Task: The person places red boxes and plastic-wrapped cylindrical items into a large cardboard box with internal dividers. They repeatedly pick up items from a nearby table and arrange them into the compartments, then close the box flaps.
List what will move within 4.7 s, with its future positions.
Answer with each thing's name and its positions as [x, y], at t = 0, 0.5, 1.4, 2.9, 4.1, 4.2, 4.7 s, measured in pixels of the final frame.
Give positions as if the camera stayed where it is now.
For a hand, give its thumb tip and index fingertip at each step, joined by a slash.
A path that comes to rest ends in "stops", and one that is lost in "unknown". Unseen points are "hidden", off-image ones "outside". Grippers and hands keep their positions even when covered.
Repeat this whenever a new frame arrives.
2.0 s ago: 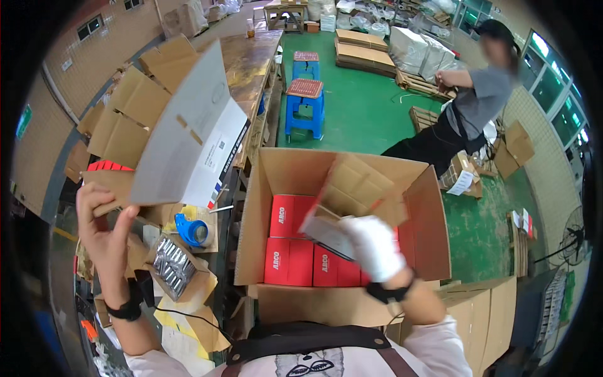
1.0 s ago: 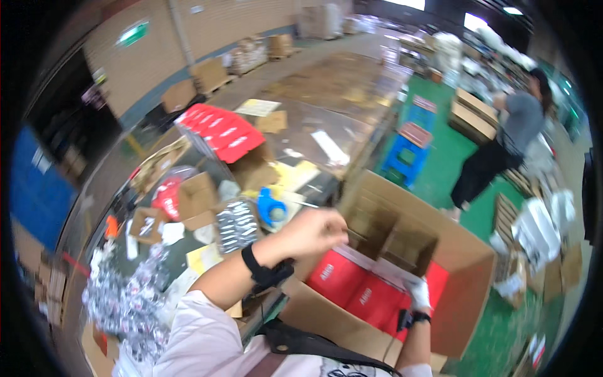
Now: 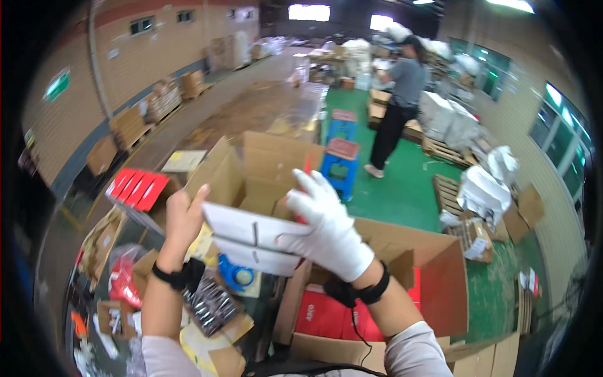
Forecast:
red and white product box: [259, 193] [329, 240] [447, 261] [435, 269] stops
red and white product box: [250, 254] [244, 280] [272, 258] [423, 300] hidden hidden hidden
red and white product box: [158, 200] [158, 200] [158, 200] [158, 200] [172, 193] [184, 200] [329, 174]
red and white product box: [139, 193] [139, 193] [139, 193] [139, 193] [139, 193] [139, 193] [158, 195]
left hand: [210, 188]/[206, 192] [282, 314]/[266, 281] [332, 339]/[304, 342] [430, 330]/[434, 323] [185, 217]/[163, 206] [200, 220]/[178, 209] [169, 207]/[142, 209]
right hand: [288, 237]/[289, 200] [332, 293]/[335, 286] [451, 287]/[453, 286] [416, 341]/[422, 341] [238, 257]/[237, 234] [221, 242]/[218, 213] [384, 196]/[389, 184]

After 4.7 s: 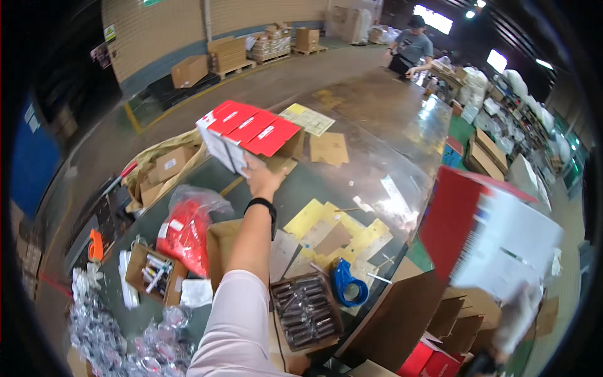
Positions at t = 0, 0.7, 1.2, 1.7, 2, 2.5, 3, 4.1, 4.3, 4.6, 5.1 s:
red and white product box: [485, 236] [480, 365] [465, 367] [440, 361] stops
red and white product box: [271, 149] [355, 185] [453, 320] [441, 371] [432, 366] [418, 356] [407, 345] stops
plastic-wrapped metal cylinders: hidden hidden hidden hidden hidden hidden hidden [169, 362] [169, 362] [169, 362] [186, 353]
plastic-wrapped metal cylinders: hidden hidden hidden hidden hidden hidden hidden [151, 357] [156, 358] [192, 374] [194, 367]
left hand: [279, 169]/[239, 157] [306, 192]/[313, 192] outside/[402, 359] outside outside [388, 364]/[381, 367] [358, 373]/[353, 366] [183, 352]/[156, 358] [192, 363]/[165, 362] outside outside/[204, 373]
right hand: [524, 289]/[526, 277] outside outside outside/[450, 375] outside/[437, 364] [452, 368]/[467, 355] [426, 327]/[439, 303] outside outside [187, 369]/[177, 353] [205, 351]/[196, 326]

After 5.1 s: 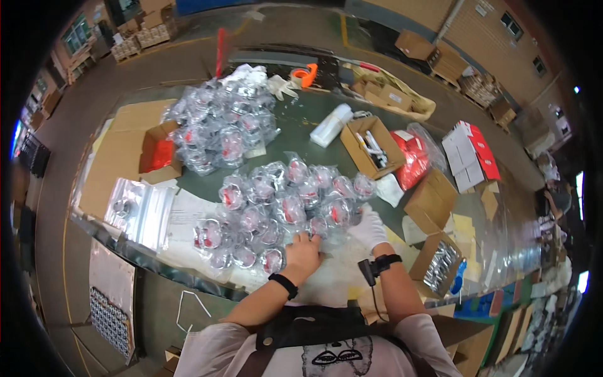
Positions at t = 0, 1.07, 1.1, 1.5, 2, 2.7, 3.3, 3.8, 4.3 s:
plastic-wrapped metal cylinders: [337, 213] [355, 231] [359, 237] [360, 242] [442, 348] [445, 329] hidden hidden hidden
plastic-wrapped metal cylinders: [316, 228] [330, 244] [332, 246] [333, 245] [383, 257] [453, 270] [459, 358] [456, 350] [454, 343]
left hand: [320, 256]/[315, 240] [314, 268]/[316, 253] [313, 268]/[315, 253] [309, 264]/[312, 247] [306, 239]/[305, 226] [410, 306]/[411, 283] [450, 350]/[448, 345] [436, 324]/[436, 319] [431, 335]/[438, 330]
right hand: [351, 227]/[364, 206] [360, 246]/[366, 232] [364, 250]/[369, 236] [359, 260]/[362, 241] [426, 357]/[429, 340] [430, 326]/[435, 324] outside outside outside

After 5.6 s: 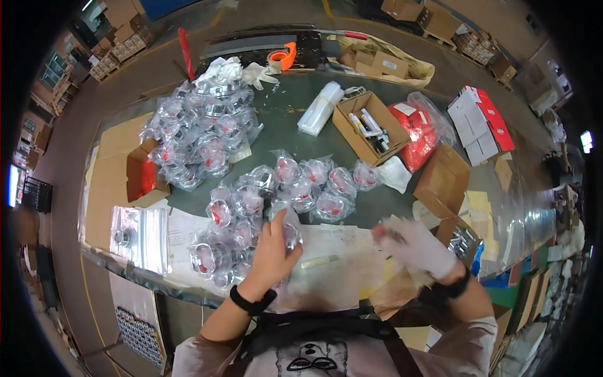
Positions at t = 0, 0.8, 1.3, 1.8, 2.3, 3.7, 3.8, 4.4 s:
plastic-wrapped metal cylinders: [332, 206] [361, 194] [463, 369] [454, 342] hidden hidden hidden hidden
plastic-wrapped metal cylinders: [285, 224] [336, 237] [329, 245] [421, 307] [475, 368] hidden hidden hidden
plastic-wrapped metal cylinders: hidden [277, 268] [277, 268] [277, 268] [277, 268] [277, 268] [277, 268] [283, 291]
left hand: [298, 248]/[280, 208] [332, 267]/[333, 243] [320, 239]/[318, 224] [370, 319]/[389, 301] [473, 367]/[472, 361] [337, 306]/[322, 293] [317, 298]/[298, 287] [292, 295]/[279, 276]
right hand: [382, 244]/[378, 236] [349, 197]/[355, 190] outside/[458, 368] [444, 346]/[444, 342] outside/[490, 374] outside outside [254, 238]/[256, 213]

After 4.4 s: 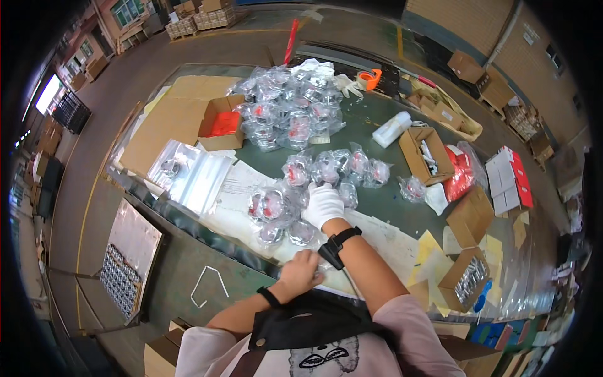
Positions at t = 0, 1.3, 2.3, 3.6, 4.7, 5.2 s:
plastic-wrapped metal cylinders: [318, 196] [369, 254] outside hidden outside outside
plastic-wrapped metal cylinders: [318, 267] [326, 255] [400, 314] outside outside outside
left hand: [323, 274]/[318, 253] [320, 284]/[328, 263] [397, 318]/[399, 314] outside outside outside
right hand: [309, 210]/[318, 189] [362, 260]/[367, 248] outside unknown

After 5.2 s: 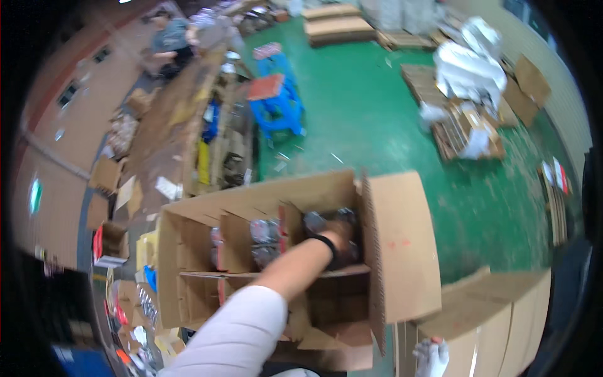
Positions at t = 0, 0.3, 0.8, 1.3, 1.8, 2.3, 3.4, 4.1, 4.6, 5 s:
plastic-wrapped metal cylinders: [316, 224] [300, 231] hidden hidden hidden hidden hidden hidden hidden hidden
plastic-wrapped metal cylinders: hidden hidden hidden hidden outside outside outside outside [184, 333] [228, 299]
left hand: [342, 244]/[339, 233] [339, 264]/[338, 254] outside outside outside outside outside outside outside outside
right hand: [434, 343]/[432, 338] [400, 360]/[396, 357] [245, 376]/[246, 372] outside outside outside outside outside [178, 340]/[190, 331] [218, 308]/[232, 300]

